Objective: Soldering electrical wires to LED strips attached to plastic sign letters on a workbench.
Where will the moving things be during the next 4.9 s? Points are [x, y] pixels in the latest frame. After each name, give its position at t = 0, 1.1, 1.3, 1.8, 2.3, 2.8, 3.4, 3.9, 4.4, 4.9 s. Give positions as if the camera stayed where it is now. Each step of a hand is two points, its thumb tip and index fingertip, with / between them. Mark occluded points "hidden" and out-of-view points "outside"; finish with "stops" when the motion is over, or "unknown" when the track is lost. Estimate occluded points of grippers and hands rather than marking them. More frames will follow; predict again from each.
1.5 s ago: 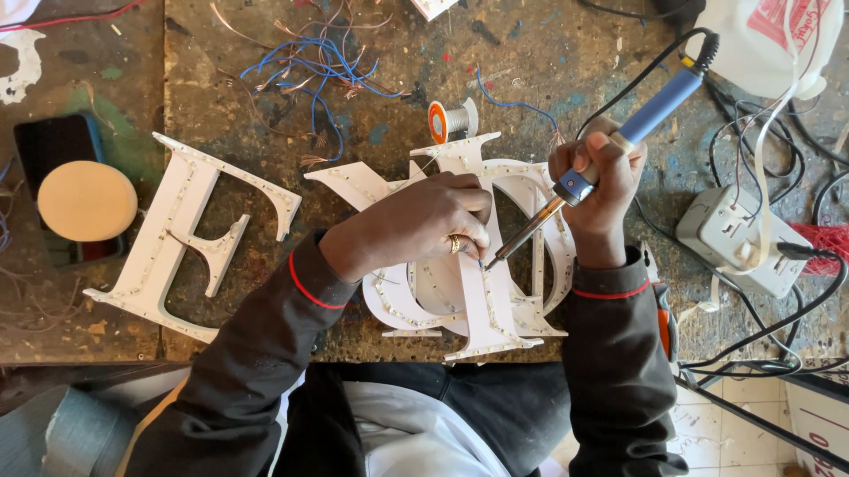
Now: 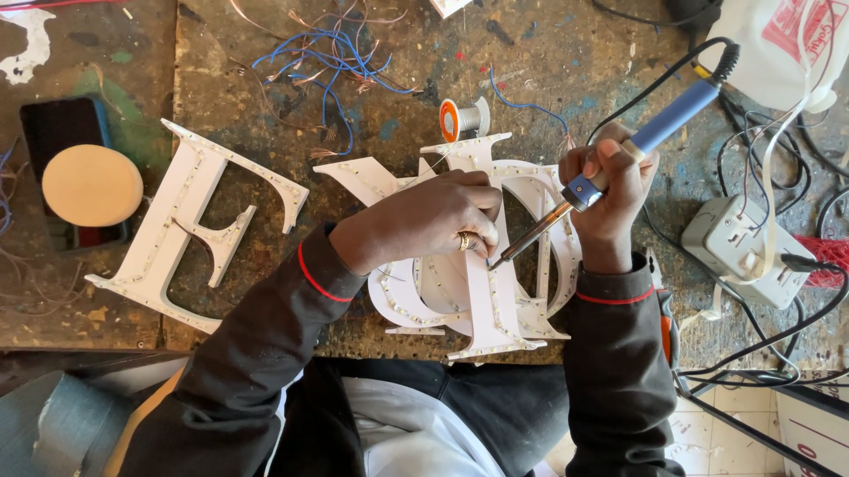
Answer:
blue-handled soldering iron: [608, 171] [665, 160] [665, 162] [701, 152] [632, 164] [612, 168] [608, 175] [637, 163] [640, 161] [656, 156]
short blue wire: [487, 261] [487, 261] [487, 263] [487, 265] [488, 262] [489, 261] [489, 263] [489, 261] [490, 260] [484, 203]
left hand: [493, 261]/[490, 254] [487, 245]/[487, 262] [490, 260]/[488, 260] [492, 259]/[486, 261] [491, 260]/[487, 254] [492, 260]/[486, 255] [491, 262]/[484, 253] [491, 262]/[486, 254] [489, 263]/[485, 255] [468, 182]/[465, 181]
right hand: [603, 144]/[596, 173] [682, 124]/[663, 152] [678, 127]/[662, 152] [727, 120]/[703, 136] [636, 141]/[626, 162] [611, 146]/[602, 167] [605, 153]/[599, 175] [651, 138]/[636, 157] [657, 133]/[640, 151] [664, 126]/[649, 150]

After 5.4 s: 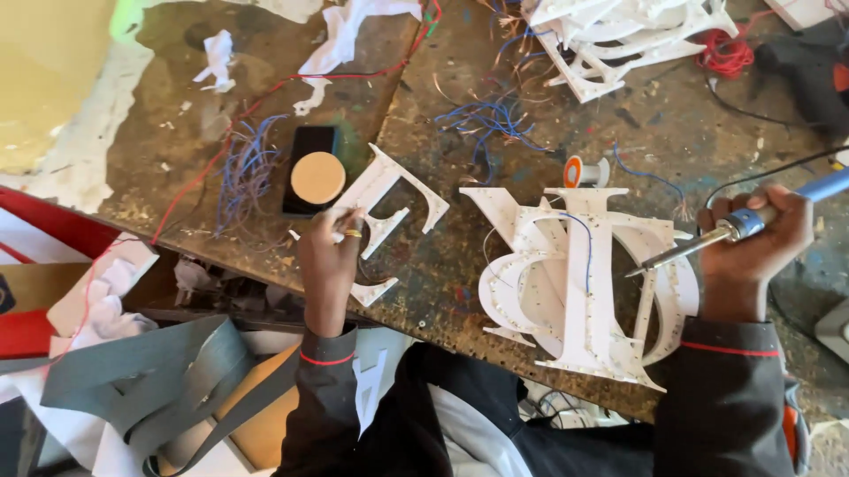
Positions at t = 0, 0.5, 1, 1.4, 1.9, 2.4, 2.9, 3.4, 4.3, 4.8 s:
blue-handled soldering iron: [755, 219] [773, 215] [780, 252] [628, 310] [603, 338] [550, 354] [674, 331] [781, 241] [722, 234] [749, 237]
short brown wire: [356, 214] [355, 219] [388, 355] [467, 408] [539, 379] [511, 382] [476, 244] [478, 246] [480, 252] hidden
solder spool with orange label: [586, 172] [586, 172] [586, 172] [586, 172] [586, 172] [586, 172] [586, 172] [539, 170] [562, 180] [562, 180]
left hand: [360, 216]/[358, 211] [358, 209]/[361, 208] [399, 288]/[427, 291] [551, 351]/[567, 363] [547, 385]/[556, 385] [523, 391]/[502, 382] [478, 264]/[484, 262] [506, 298]/[512, 296] [474, 300]/[496, 284] [518, 311]/[550, 302]
right hand: [768, 194]/[758, 208] [784, 191]/[771, 209] [808, 270]/[797, 246] [575, 354]/[618, 331] [565, 368]/[593, 368] [531, 382]/[543, 383] [657, 344]/[676, 339] [839, 243]/[794, 230] [768, 209]/[733, 224] [806, 214]/[756, 228]

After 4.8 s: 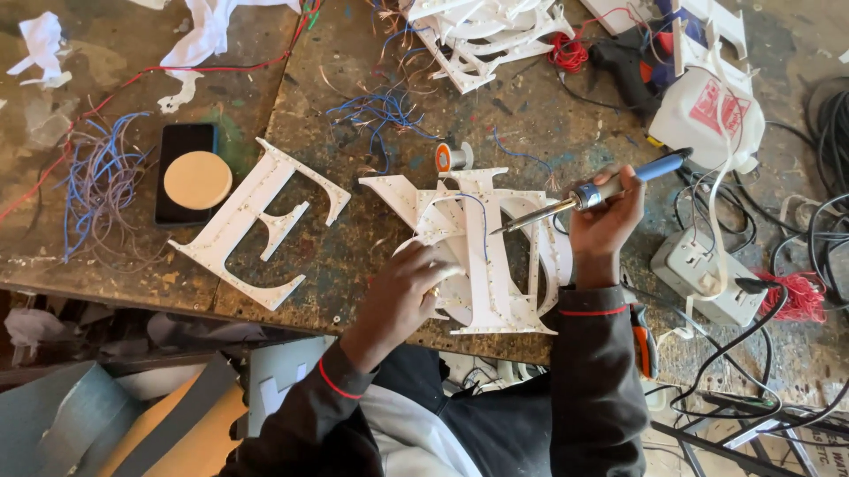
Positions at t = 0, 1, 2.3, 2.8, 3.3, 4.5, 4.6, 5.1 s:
blue-handled soldering iron: [598, 192] [569, 197] [547, 217] [542, 221] [539, 222] [593, 196] stops
left hand: [430, 285]/[457, 271] [416, 312]/[420, 317] [443, 295]/[437, 295] [438, 295]/[434, 294] [439, 296]/[434, 294] [426, 297]/[428, 294] [428, 290]/[431, 287] [420, 322]/[418, 308]
right hand: [631, 168]/[602, 184] [586, 175]/[566, 194] [554, 197]/[538, 215] [548, 200]/[531, 218] [544, 199]/[529, 218] [617, 176]/[597, 190] [622, 174]/[603, 190] [622, 174]/[609, 184]

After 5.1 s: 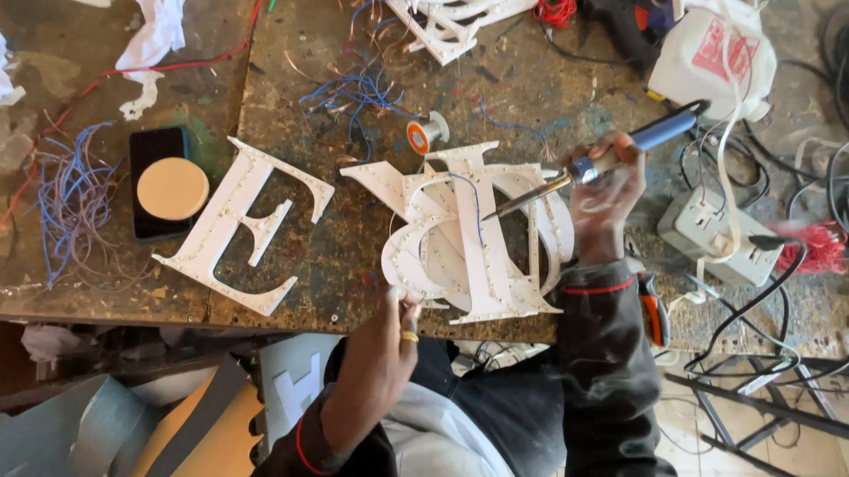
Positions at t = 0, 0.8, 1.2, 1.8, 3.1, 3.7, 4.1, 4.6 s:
blue-handled soldering iron: [597, 164] [589, 166] [575, 170] [565, 186] [555, 188] stops
white plastic letter I with LED strip: [480, 231] [458, 240] stops
short brown wire: hidden hidden [424, 293] [452, 277] stops
left hand: [414, 314]/[411, 299] [405, 321]/[414, 349] [408, 310]/[414, 290] [453, 280]/[446, 285] [453, 270]/[445, 274] stops
right hand: [620, 138]/[606, 151] [610, 139]/[589, 158] [595, 145]/[576, 167] [573, 158]/[558, 190] [560, 162]/[551, 194] [561, 161]/[551, 193] [561, 160]/[552, 194] [567, 156]/[556, 192]

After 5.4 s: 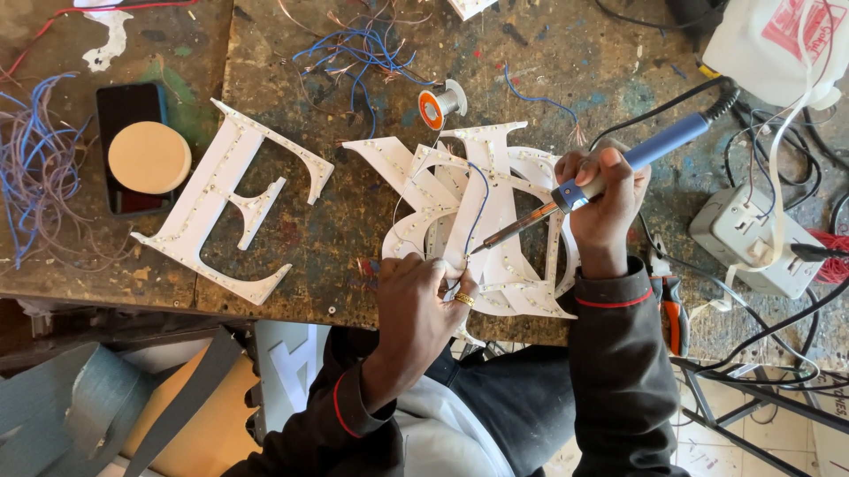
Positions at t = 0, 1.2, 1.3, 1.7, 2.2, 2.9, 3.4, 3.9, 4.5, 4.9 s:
blue-handled soldering iron: [593, 182] [603, 177] [599, 179] [589, 183] [582, 184] [596, 187] [606, 198] [623, 208] [625, 335] [520, 366]
white plastic letter I with LED strip: [475, 225] [475, 225] [475, 225] [475, 225] [475, 225] [475, 225] [469, 234] [471, 227] [456, 242] [464, 239]
short blue wire: [487, 195] [487, 195] [487, 195] [487, 195] [487, 195] [487, 195] [469, 243] [480, 210] [467, 211] [474, 203]
left hand: [466, 271]/[453, 279] [464, 278]/[451, 280] [465, 277]/[451, 281] [464, 276]/[452, 278] [464, 277]/[453, 280] [437, 211]/[449, 204] [475, 234]/[479, 229] [461, 174]/[485, 176] [446, 178]/[464, 183] [438, 186]/[452, 185]
right hand: [608, 152]/[589, 189] [622, 147]/[600, 180] [615, 150]/[590, 182] [600, 152]/[578, 188] [591, 153]/[571, 189] [610, 157]/[588, 190] [620, 170]/[601, 201] [638, 182]/[616, 215] [649, 360]/[642, 333] [427, 375]/[485, 377]

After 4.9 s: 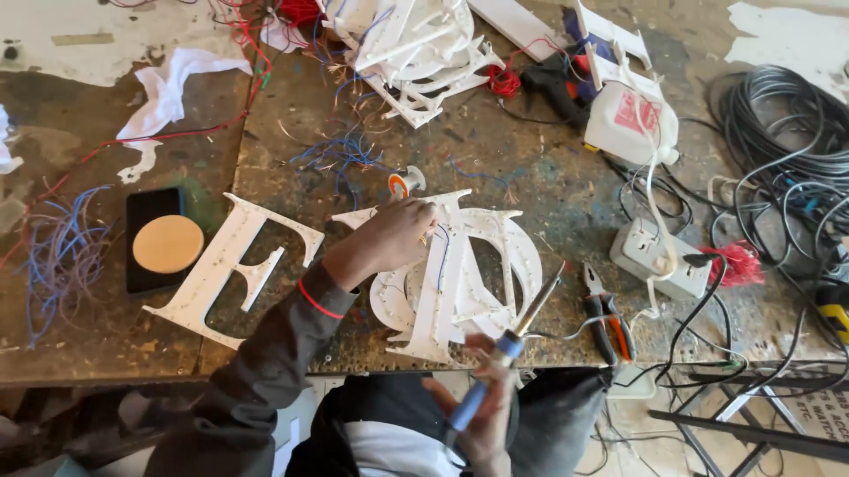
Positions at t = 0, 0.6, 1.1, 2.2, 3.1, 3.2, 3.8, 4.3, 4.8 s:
blue-handled soldering iron: [503, 359] [533, 298] [604, 267] [520, 200] [520, 201] [520, 201] [531, 188] [529, 189] [539, 184]
short blue wire: [446, 246] [408, 258] [423, 266] [440, 273] stops
left hand: [416, 235]/[426, 233] [353, 268]/[357, 273] [425, 232]/[430, 243] [443, 266]/[434, 263] [443, 270]/[434, 267] [442, 269]/[433, 268] [442, 264]/[433, 260] stops
right hand: [428, 385]/[476, 372] [497, 314]/[515, 321] [631, 279]/[626, 279] [513, 178]/[514, 197] [513, 179]/[515, 196] [512, 177]/[515, 196] [528, 169]/[530, 185] [525, 171]/[527, 187] [538, 166]/[537, 182]

